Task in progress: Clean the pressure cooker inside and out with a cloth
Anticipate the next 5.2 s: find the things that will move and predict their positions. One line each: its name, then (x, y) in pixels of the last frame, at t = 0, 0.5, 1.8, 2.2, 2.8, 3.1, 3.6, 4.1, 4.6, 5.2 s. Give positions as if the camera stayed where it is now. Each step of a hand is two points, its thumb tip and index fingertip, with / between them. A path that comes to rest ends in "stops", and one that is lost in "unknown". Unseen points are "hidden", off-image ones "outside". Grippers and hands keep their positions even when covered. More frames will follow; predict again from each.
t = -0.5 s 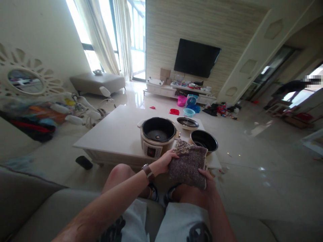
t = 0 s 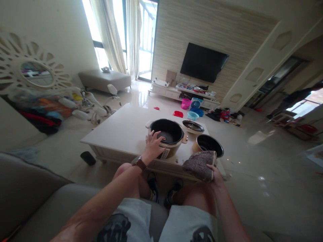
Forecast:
brown patterned cloth: (200, 165) (188, 157) (180, 150) stops
gold and black inner pot: (209, 146) (209, 146) hidden hidden (171, 109) (163, 113) (160, 118) (161, 122) stops
pressure cooker body: (166, 138) (166, 137) (158, 125) (156, 127) (155, 128) (154, 131) (154, 132) (155, 131) (157, 130) (158, 131)
left hand: (165, 148)/(166, 140) (167, 148)/(164, 142) (164, 135)/(162, 133) (153, 128)/(149, 119) (148, 126)/(146, 122) (148, 126)/(146, 122) (147, 125)/(146, 121) (150, 126)/(147, 120) (152, 127)/(149, 120) (153, 127)/(150, 120)
right hand: (206, 165)/(205, 162) (192, 154)/(195, 150) unknown

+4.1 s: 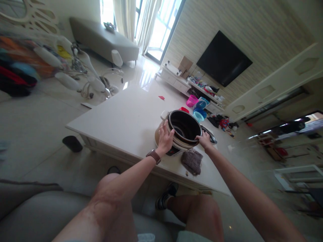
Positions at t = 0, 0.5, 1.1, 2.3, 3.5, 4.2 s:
right hand: (195, 137)/(199, 130) (211, 153)/(213, 148) (208, 179)/(206, 175) (207, 201)/(202, 197) (204, 189)/(202, 194) (204, 186)/(204, 196)

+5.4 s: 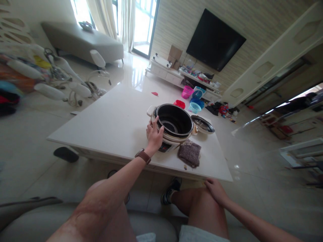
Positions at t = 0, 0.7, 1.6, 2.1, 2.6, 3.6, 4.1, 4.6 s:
cream and maroon cooker lid: (203, 124) (203, 124) (203, 124) hidden hidden (242, 184) (242, 189) (228, 131)
left hand: (162, 127)/(159, 116) (162, 127)/(159, 117) (161, 126)/(159, 117) (161, 126)/(157, 116) (170, 131)/(168, 120) (187, 170)/(193, 166) (186, 168)/(190, 168) (181, 140)/(182, 150)
right hand: (205, 181)/(203, 186) (205, 181)/(203, 186) (204, 151)/(205, 152) unknown

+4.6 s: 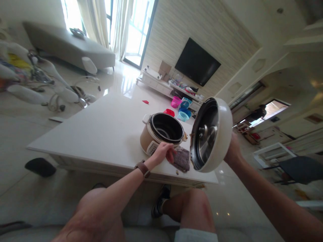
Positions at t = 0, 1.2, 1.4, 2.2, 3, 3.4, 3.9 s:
cream and maroon cooker lid: (211, 134) (168, 123) (169, 123) (168, 125) (168, 127) stops
pressure cooker body: (161, 137) (162, 142) (162, 143) (163, 144) (162, 145) (162, 145) (160, 145)
left hand: (174, 144)/(176, 154) (147, 127)/(145, 119) (148, 127)/(146, 120) (156, 130)/(153, 121) (156, 130)/(153, 121) (156, 130)/(151, 121) (146, 121)/(145, 119)
right hand: (216, 127)/(215, 133) (169, 110)/(175, 109) (170, 112)/(176, 109) (170, 115)/(174, 114) (167, 118)/(170, 116) (167, 117)/(171, 114) (166, 114)/(170, 115)

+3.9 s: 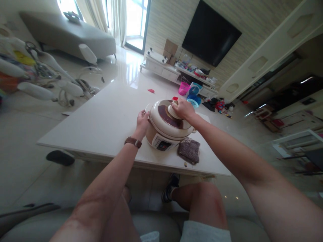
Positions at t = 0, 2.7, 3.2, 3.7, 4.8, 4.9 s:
brown patterned cloth: (189, 151) (189, 151) (191, 147) (188, 148) (179, 152) (179, 152)
cream and maroon cooker lid: (172, 118) (183, 109) stops
pressure cooker body: (166, 138) hidden (180, 127) (178, 128) hidden hidden
right hand: (171, 103)/(177, 104) (200, 143)/(199, 140) (182, 154)/(177, 149) (181, 152)/(177, 152) (169, 153)/(166, 152) (169, 153)/(166, 152)

